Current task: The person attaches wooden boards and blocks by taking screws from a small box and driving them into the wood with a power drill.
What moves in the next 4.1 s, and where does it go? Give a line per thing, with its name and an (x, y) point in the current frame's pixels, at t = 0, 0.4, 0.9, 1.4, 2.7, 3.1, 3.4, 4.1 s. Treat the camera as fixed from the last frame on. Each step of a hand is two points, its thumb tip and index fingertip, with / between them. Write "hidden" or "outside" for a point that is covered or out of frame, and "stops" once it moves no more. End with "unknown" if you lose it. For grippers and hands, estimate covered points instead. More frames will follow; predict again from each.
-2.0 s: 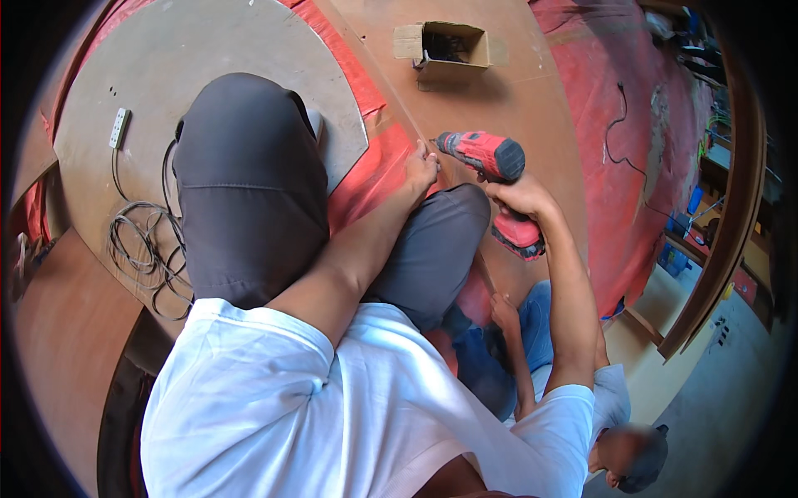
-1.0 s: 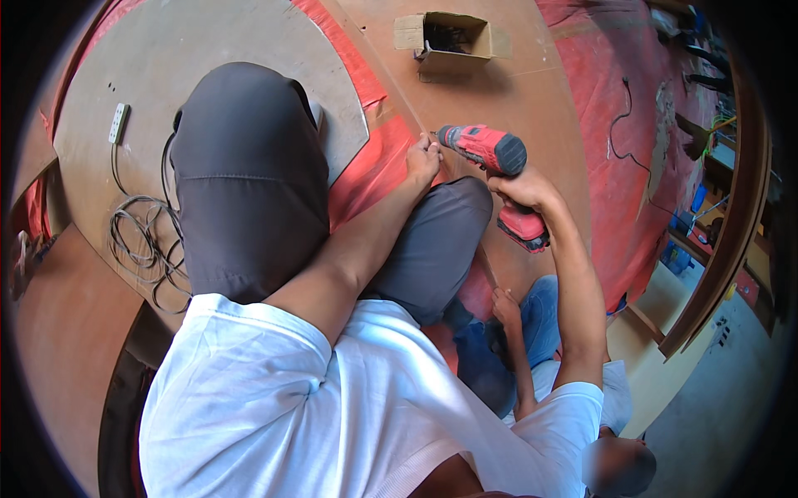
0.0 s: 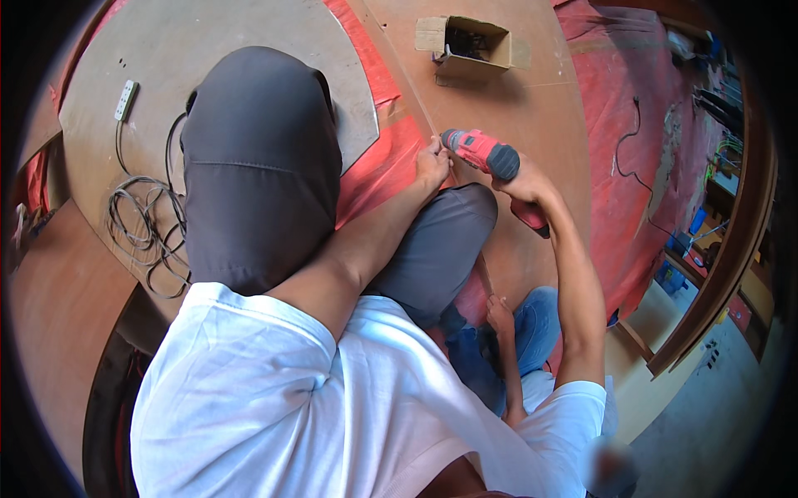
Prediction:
red cordless drill: (486, 153) (506, 156) (541, 263) (519, 299) (505, 298) (511, 280) (512, 281) (514, 272)
small black screw: hidden hidden hidden (482, 215) (473, 232) (472, 225) (472, 229) hidden
left hand: (445, 149)/(446, 142) (429, 141)/(433, 144) (478, 168)/(484, 170) (490, 212)/(487, 219) (479, 228)/(482, 237) (477, 232)/(483, 235) (476, 235)/(482, 238) (463, 232)/(468, 224)
right hand: (495, 182)/(493, 168) (505, 194)/(504, 181) (515, 284)/(519, 275) (494, 313)/(497, 304) (484, 315)/(488, 299) (494, 302)/(493, 290) (495, 303)/(494, 292) (501, 298)/(498, 288)

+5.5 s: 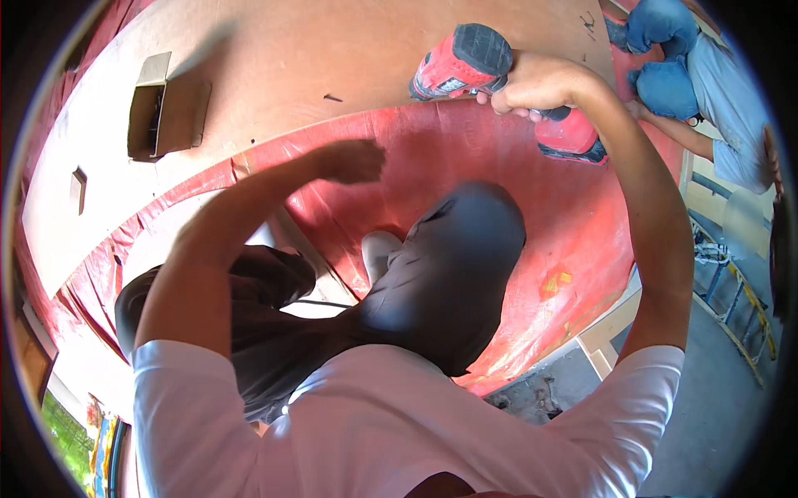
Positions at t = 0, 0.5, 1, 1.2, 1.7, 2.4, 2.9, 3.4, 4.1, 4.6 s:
red cordless drill: (464, 65) (464, 62) (462, 62) (462, 61) (475, 85) (470, 75) (471, 79) (466, 79) (461, 71) (436, 68)
left hand: (372, 167)/(370, 162) (409, 154)/(405, 155) (411, 101)/(413, 94) (414, 102)/(414, 94) (417, 105)/(418, 93) (428, 111)/(422, 91) (430, 113)/(424, 90) (431, 114)/(427, 93) (422, 109)/(424, 95) (410, 144)/(406, 141)
right hand: (501, 107)/(500, 103) (498, 104)/(496, 101) (501, 106)/(495, 102) (500, 104)/(494, 102) (501, 113)/(499, 103) (504, 106)/(505, 101) (500, 100)/(494, 84) (498, 100)/(480, 76) (493, 91)/(481, 79) (487, 92)/(491, 89)

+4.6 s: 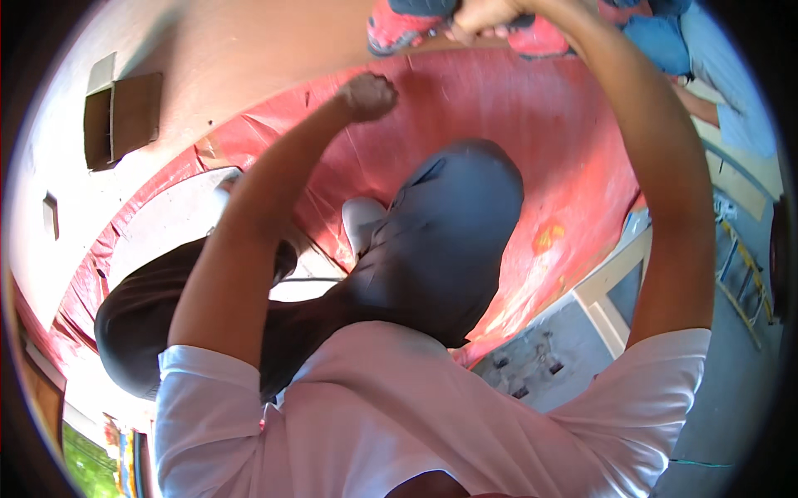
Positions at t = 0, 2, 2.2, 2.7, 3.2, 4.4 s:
red cordless drill: (409, 17) (438, 7) (432, 6) (437, 4) (443, 13) (449, 21)
left hand: (386, 103)/(381, 101) (389, 63)/(392, 52) (408, 90)/(417, 84) (378, 102)/(374, 104) (400, 66)/(401, 58) (390, 55)/(399, 43)
right hand: (470, 40)/(473, 37) (466, 29)/(458, 12) (462, 28)/(451, 12) (464, 25)/(458, 8) (470, 34)/(452, 12) (481, 44)/(467, 21)

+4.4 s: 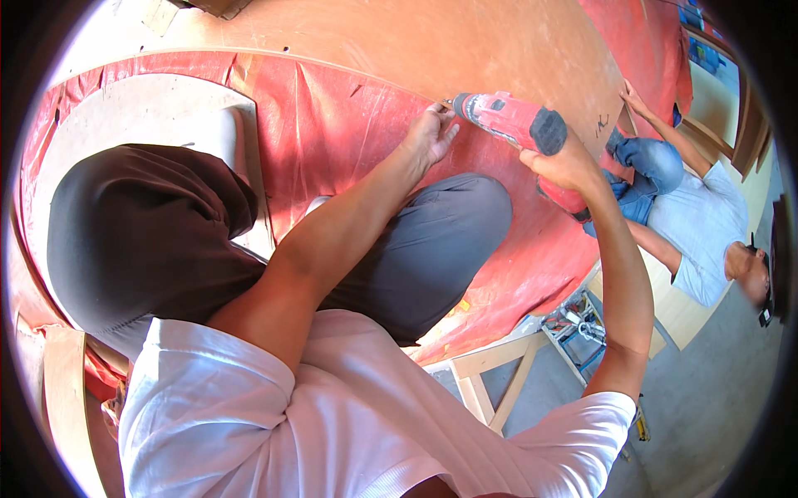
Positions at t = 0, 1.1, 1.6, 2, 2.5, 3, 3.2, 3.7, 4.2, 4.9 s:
red cordless drill: (516, 121) (517, 121) (512, 120) (509, 119) (506, 113) (503, 110) (505, 107) (554, 176) (587, 401) (645, 365)
small black screw: (357, 90) (357, 90) (357, 90) (357, 90) (357, 90) (358, 89) (359, 88) (425, 64) hidden hidden
left hand: (441, 104)/(454, 99) (447, 118)/(453, 100) (446, 118)/(453, 101) (446, 118)/(453, 102) (378, 101)/(380, 94) (351, 89)/(354, 86) (366, 99)/(368, 98) (412, 75)/(420, 75) (466, 208)/(492, 215) (573, 258)/(583, 263)
right hand: (526, 151)/(526, 128) (526, 147)/(523, 124) (523, 148)/(521, 129) (521, 146)/(519, 123) (519, 139)/(514, 112) (517, 138)/(515, 116) (525, 135)/(519, 112) (537, 200)/(542, 177) (591, 424)/(602, 389) (639, 379)/(654, 347)

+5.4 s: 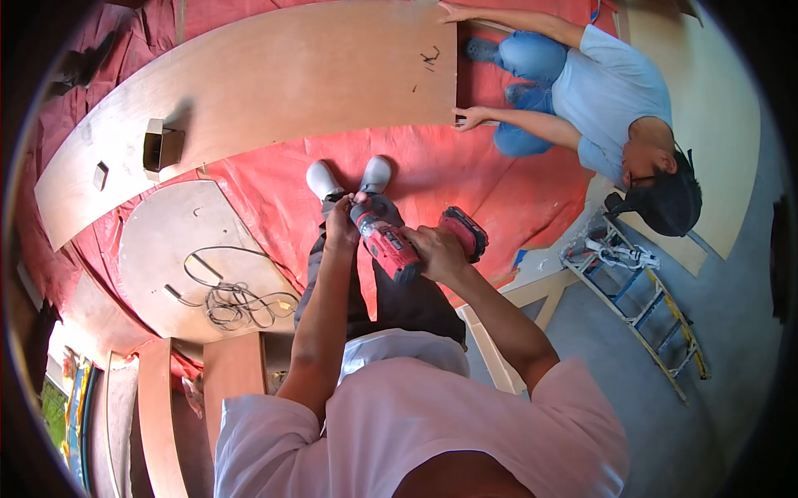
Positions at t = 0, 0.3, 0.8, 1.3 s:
red cordless drill: (389, 247) (391, 249) (412, 245) (471, 232)
left hand: (346, 195)/(351, 194) (351, 195)/(358, 194) (369, 193)/(374, 193) (418, 199)/(425, 195)
right hand: (406, 260)/(402, 231) (407, 267)/(404, 237) (431, 254)/(426, 228) (476, 240)/(469, 224)

